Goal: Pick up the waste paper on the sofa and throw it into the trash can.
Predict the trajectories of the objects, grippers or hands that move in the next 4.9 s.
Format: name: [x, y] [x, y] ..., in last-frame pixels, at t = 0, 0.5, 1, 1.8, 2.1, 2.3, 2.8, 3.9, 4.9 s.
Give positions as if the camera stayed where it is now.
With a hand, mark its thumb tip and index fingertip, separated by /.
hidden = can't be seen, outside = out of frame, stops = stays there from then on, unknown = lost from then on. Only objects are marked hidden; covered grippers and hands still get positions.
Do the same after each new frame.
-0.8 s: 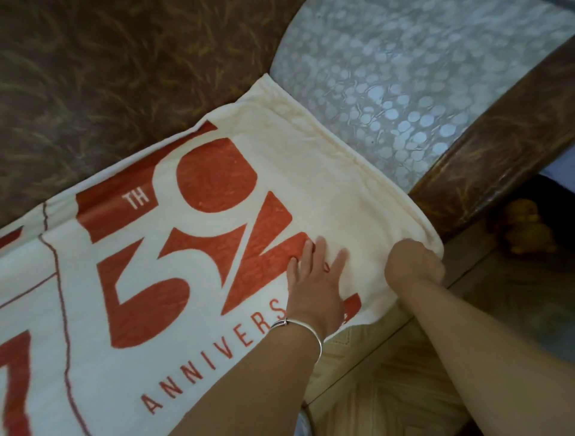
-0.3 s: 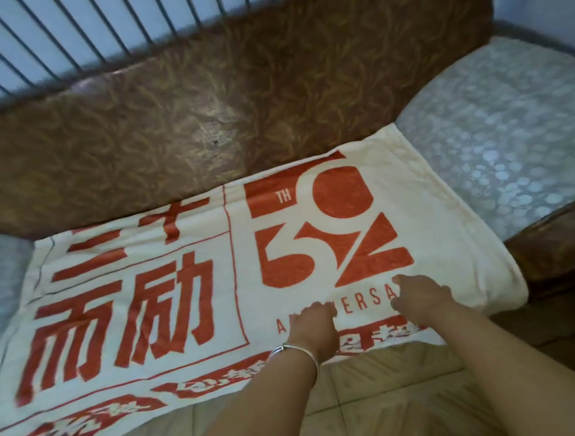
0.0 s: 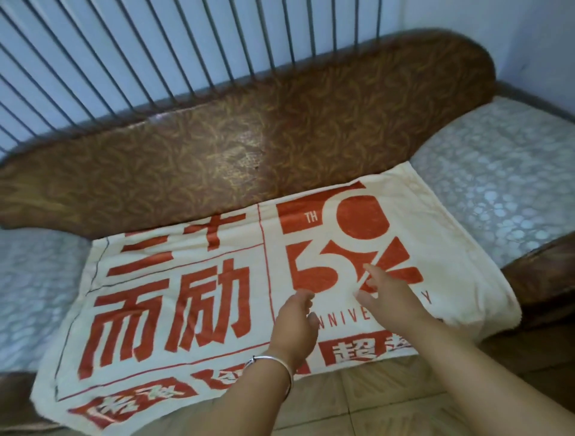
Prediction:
left hand: [314, 308]/[314, 291] [283, 410]/[272, 335] unknown
right hand: [354, 288]/[364, 259] [326, 409]/[388, 312] unknown

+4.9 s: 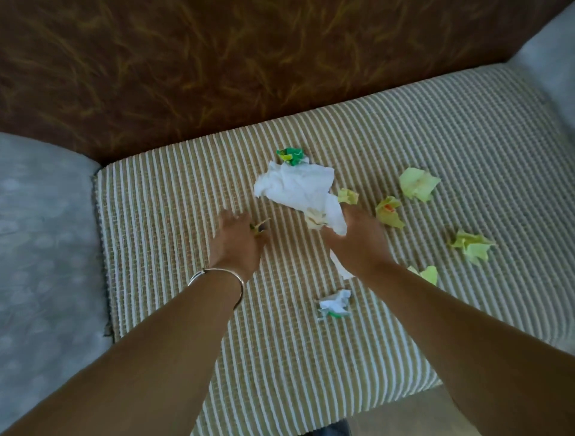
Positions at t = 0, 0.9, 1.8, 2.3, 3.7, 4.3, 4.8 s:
crumpled white tissue: [335, 220] [391, 265] outside hidden hidden hidden hidden
crumpled beige tissue: [315, 218] hidden outside outside hidden hidden hidden
large flat white tissue: [295, 185] [295, 185] [295, 185] [295, 185] [295, 185] [311, 204] [414, 241]
orange and green candy wrapper: [261, 226] [364, 288] outside hidden hidden hidden hidden
crumpled yellow paper scrap: [473, 245] [473, 245] [473, 245] [473, 245] hidden hidden [436, 224]
wide yellow paper scrap: [419, 183] [419, 183] [419, 183] [419, 183] [402, 183] [314, 187] [444, 199]
yellow paper scrap with orange spot: [389, 212] [389, 212] [389, 212] [389, 212] [353, 212] [378, 205] [403, 198]
left hand: [265, 227]/[253, 233] [369, 290]/[366, 285] outside outside [345, 207]/[342, 192] [294, 190]/[300, 158] [429, 189]/[427, 195]
right hand: [324, 223]/[327, 211] [405, 280]/[406, 260] outside outside [396, 184]/[410, 172] [315, 190]/[313, 175] [420, 211]/[424, 205]

